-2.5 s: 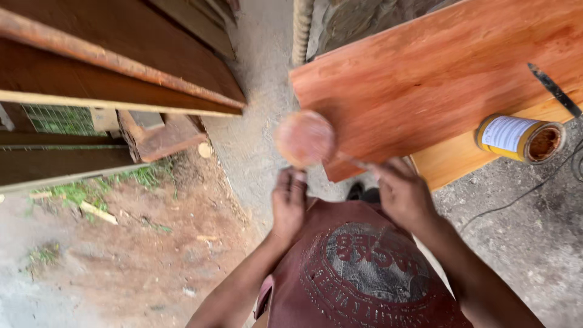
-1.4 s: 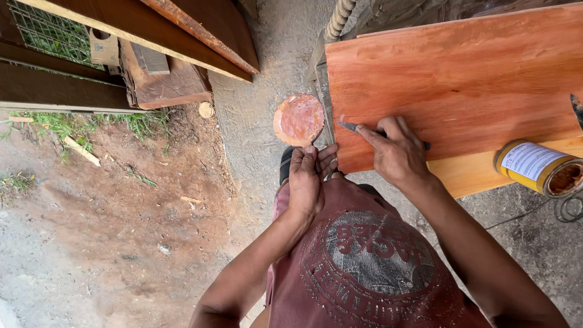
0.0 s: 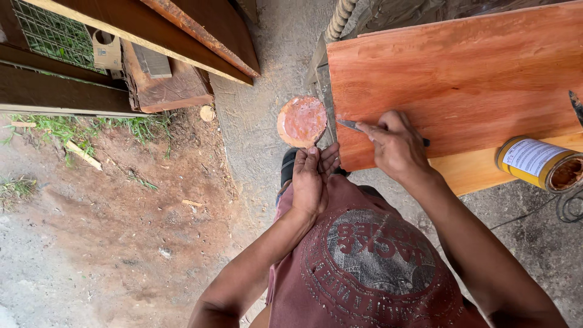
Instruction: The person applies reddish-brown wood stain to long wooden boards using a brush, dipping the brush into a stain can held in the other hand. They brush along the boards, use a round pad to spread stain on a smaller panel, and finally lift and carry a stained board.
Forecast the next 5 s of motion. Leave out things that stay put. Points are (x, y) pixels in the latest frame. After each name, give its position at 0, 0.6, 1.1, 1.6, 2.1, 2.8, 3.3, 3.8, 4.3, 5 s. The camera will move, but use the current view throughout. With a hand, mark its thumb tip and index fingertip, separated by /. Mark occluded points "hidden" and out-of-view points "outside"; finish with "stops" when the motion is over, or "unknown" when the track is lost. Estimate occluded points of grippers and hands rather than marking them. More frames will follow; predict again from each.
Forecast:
round wooden paddle with filler: (302, 122) (304, 121) (304, 122) (304, 121) (291, 102) (320, 52) (339, 62) (340, 64) (341, 66) (344, 72)
small knife with gray blade: (370, 130) (365, 128) (376, 127) (379, 134) (375, 133) (377, 144) (357, 156) (355, 158) (362, 160) (365, 158)
left hand: (312, 148)/(319, 151) (313, 148)/(319, 150) (313, 150)/(319, 152) (313, 151)/(318, 152) (301, 133)/(307, 133) (329, 88)/(322, 86) (337, 96)/(335, 94) (338, 96)/(335, 97) (336, 99)/(333, 100) (334, 101)/(327, 102)
right hand: (377, 136)/(359, 126) (373, 133)/(357, 122) (380, 135)/(366, 123) (377, 142)/(370, 129) (375, 142)/(364, 126) (372, 148)/(370, 130) (354, 159)/(356, 138) (349, 160)/(352, 142) (358, 164)/(358, 143) (358, 161)/(359, 141)

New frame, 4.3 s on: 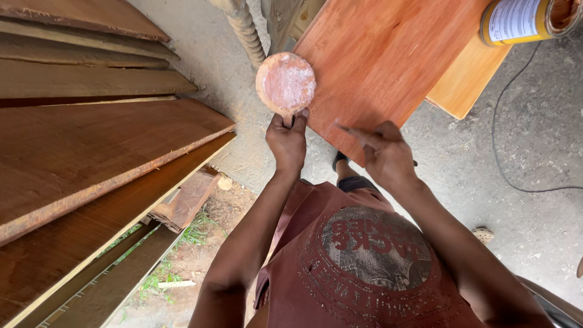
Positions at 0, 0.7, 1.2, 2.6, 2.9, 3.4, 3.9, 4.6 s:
round wooden paddle with filler: (285, 84) (291, 86) (295, 84) (301, 84) stops
small knife with gray blade: (366, 138) (367, 135) (364, 141) (378, 114) (382, 115) (375, 125) (365, 135) (380, 120)
left hand: (304, 110)/(302, 112) (303, 113)/(299, 118) (304, 114)/(298, 118) (304, 113)/(295, 122) stops
right hand: (366, 143)/(351, 129) (364, 140)/(350, 127) (366, 142)/(347, 129) (379, 121)/(361, 112) (382, 118)/(365, 106) (375, 129)/(362, 114) (364, 134)/(349, 122) (380, 125)/(367, 109)

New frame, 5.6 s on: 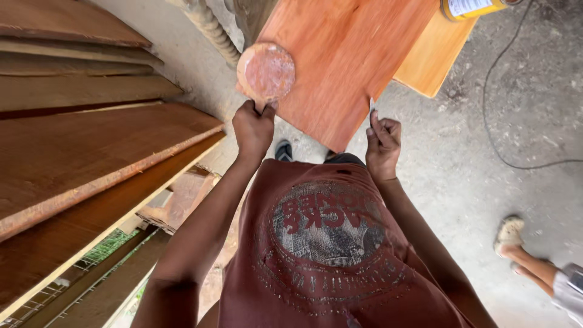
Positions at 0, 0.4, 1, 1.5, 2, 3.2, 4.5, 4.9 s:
round wooden paddle with filler: (266, 73) (256, 73) (249, 74) (254, 72) (260, 69) (267, 69) stops
small knife with gray blade: (373, 117) (376, 134) (376, 125) (394, 118) (379, 127) (363, 80) (372, 76) (351, 99)
left hand: (271, 105)/(264, 113) (267, 101)/(257, 113) (262, 100)/(251, 113) (266, 99)/(255, 116) (269, 98)/(259, 110) (275, 99)/(265, 107) stops
right hand: (368, 128)/(372, 111) (373, 136)/(369, 126) (369, 118)/(375, 126) (398, 120)/(393, 110) (386, 127)/(378, 121) (360, 82)/(348, 76) (367, 85)/(351, 68) (351, 102)/(338, 87)

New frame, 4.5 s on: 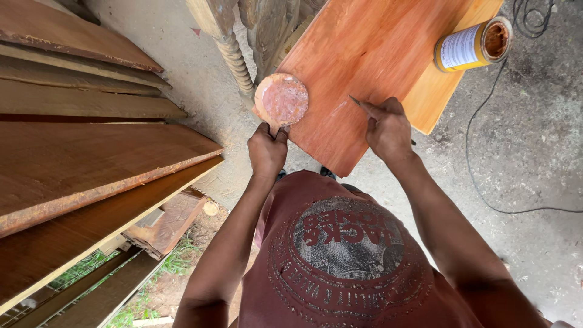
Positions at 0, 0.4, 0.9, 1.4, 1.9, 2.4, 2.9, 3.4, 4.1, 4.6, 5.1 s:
round wooden paddle with filler: (281, 100) (280, 100) (280, 100) (277, 101) (278, 101) (276, 102) (279, 103) (279, 102) (285, 100) (264, 122) (265, 168)
small knife with gray blade: (374, 113) (354, 131) (367, 114) (360, 125) (371, 106) (366, 115) (367, 112) (372, 109) (337, 144) (361, 168) (391, 200)
left hand: (285, 128)/(276, 132) (284, 127)/(275, 133) (284, 127)/(275, 137) (283, 127)/(275, 139) (283, 128)/(275, 137) (283, 127)/(275, 137) (284, 129)/(275, 139) (285, 128)/(276, 137) (289, 127)/(280, 137) (265, 154)/(265, 146) (268, 190)/(264, 190)
right hand: (369, 120)/(356, 104) (354, 134)/(343, 120) (363, 124)/(350, 111) (363, 124)/(349, 113) (370, 111)/(357, 97) (368, 118)/(352, 105) (370, 114)/(353, 100) (362, 117)/(350, 104) (340, 149)/(319, 137) (364, 170)/(356, 162) (389, 204)/(386, 195)

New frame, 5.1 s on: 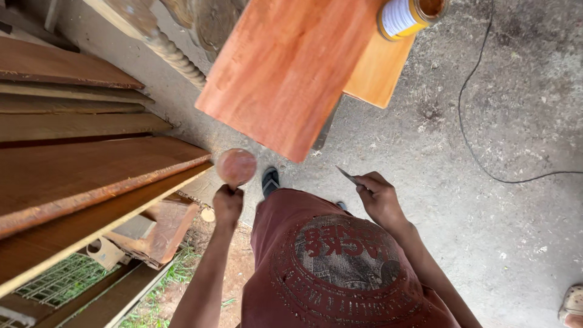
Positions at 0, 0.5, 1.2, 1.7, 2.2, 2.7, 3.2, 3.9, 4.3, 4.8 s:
round wooden paddle with filler: (236, 168) (319, 176) hidden hidden (323, 110) hidden hidden hidden hidden hidden
small knife with gray blade: (359, 183) (408, 202) (341, 139) hidden hidden hidden hidden hidden hidden hidden
yellow can of wood stain: (410, 14) (410, 14) (410, 14) (410, 14) (410, 14) (397, 20) (395, 21) (379, 27) (355, 26) (336, 32)
left hand: (240, 189)/(238, 190) (323, 195)/(311, 191) (298, 120)/(290, 123) (311, 185)/(298, 182) (398, 131)/(386, 121) (406, 43)/(358, 36) (409, 31)/(363, 32) (394, 40)/(359, 29) (374, 36)/(333, 29) (332, 66)/(287, 53)
right hand: (357, 187)/(354, 178) (410, 207)/(409, 200) (341, 137)/(338, 135) (337, 136)/(340, 134) (454, 100)/(462, 108) outside outside (411, 3)/outside outside outside

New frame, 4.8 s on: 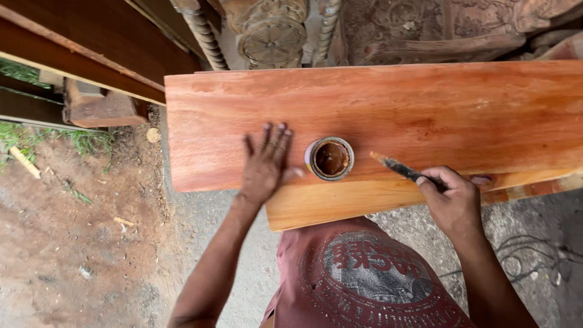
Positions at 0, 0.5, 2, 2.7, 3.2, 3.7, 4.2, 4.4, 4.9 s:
long knife with dark blade: (410, 173) (408, 128) (399, 114) (352, 90) (362, 157) (343, 164) (358, 176) (361, 138) (318, 93)
yellow can of wood stain: (329, 159) (330, 162) (300, 161) (306, 159) (323, 163) (332, 162) (322, 156) (290, 155) (291, 156)
left hand: (302, 172)/(286, 129) (335, 189)/(309, 145) (313, 179)/(281, 144) (317, 176)/(285, 142) (322, 183)/(301, 142) (330, 182)/(316, 139) (322, 178)/(299, 138) (300, 175)/(268, 141) (299, 174)/(265, 141)
right hand: (419, 179)/(421, 174) (416, 140)/(414, 129) (391, 131)/(389, 116) (349, 102)/(344, 93) (388, 164)/(378, 154) (359, 164)/(355, 156) (380, 173)/(377, 171) (379, 144)/(377, 137) (334, 102)/(326, 89)

